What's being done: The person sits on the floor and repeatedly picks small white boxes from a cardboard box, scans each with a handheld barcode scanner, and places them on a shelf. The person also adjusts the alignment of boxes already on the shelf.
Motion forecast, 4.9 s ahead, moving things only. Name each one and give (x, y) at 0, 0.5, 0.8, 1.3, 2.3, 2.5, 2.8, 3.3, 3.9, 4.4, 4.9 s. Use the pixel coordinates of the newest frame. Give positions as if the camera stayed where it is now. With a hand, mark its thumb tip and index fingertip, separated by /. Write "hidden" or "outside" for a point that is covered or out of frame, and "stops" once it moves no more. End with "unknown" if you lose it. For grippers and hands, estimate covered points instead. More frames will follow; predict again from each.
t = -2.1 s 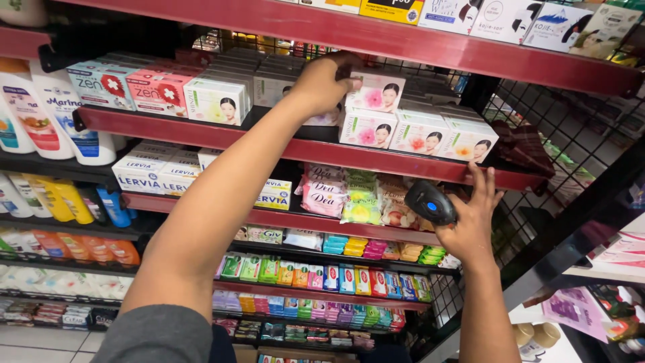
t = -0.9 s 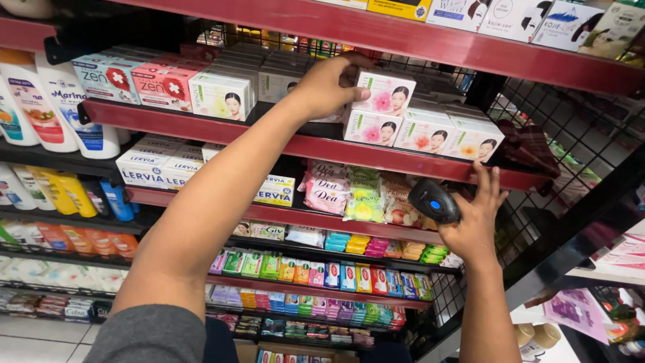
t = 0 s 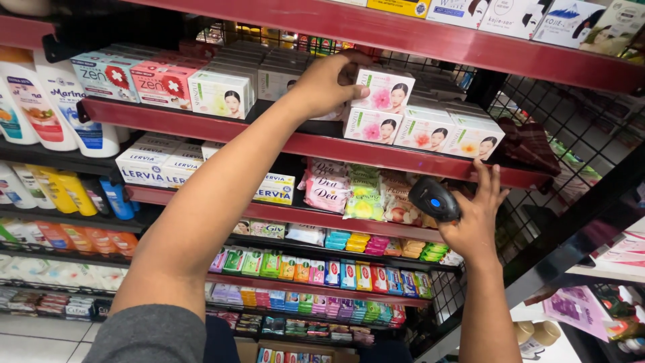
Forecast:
left hand: (366, 93)/(368, 63) (368, 104)/(357, 56) (363, 138)/(360, 53) (362, 139)/(359, 53) (360, 137)/(350, 59) (342, 111)/(332, 74) (315, 112)/(312, 93) (313, 114)/(308, 92) (313, 114)/(309, 94) (312, 113)/(305, 91) (310, 120)/(309, 91)

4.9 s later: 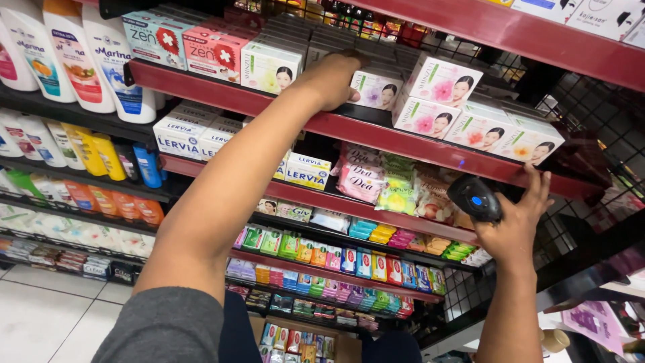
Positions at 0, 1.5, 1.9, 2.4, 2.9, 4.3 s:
black handheld barcode scanner: (475, 199) (478, 200) (477, 201) (478, 200) (479, 201) (482, 212)
white soap box with purple flower: (376, 90) (377, 90) (379, 92) (378, 90) (382, 90) (357, 104)
left hand: (358, 98)/(361, 66) (357, 99)/(350, 69) (366, 98)/(352, 74) (370, 91)/(350, 72) (373, 96)/(364, 68) (351, 117)/(337, 92)
right hand: (473, 210)/(485, 199) (477, 214)/(487, 202) (476, 214)/(486, 202) (477, 213)/(487, 201) (478, 216)/(488, 200) (487, 234)/(495, 206)

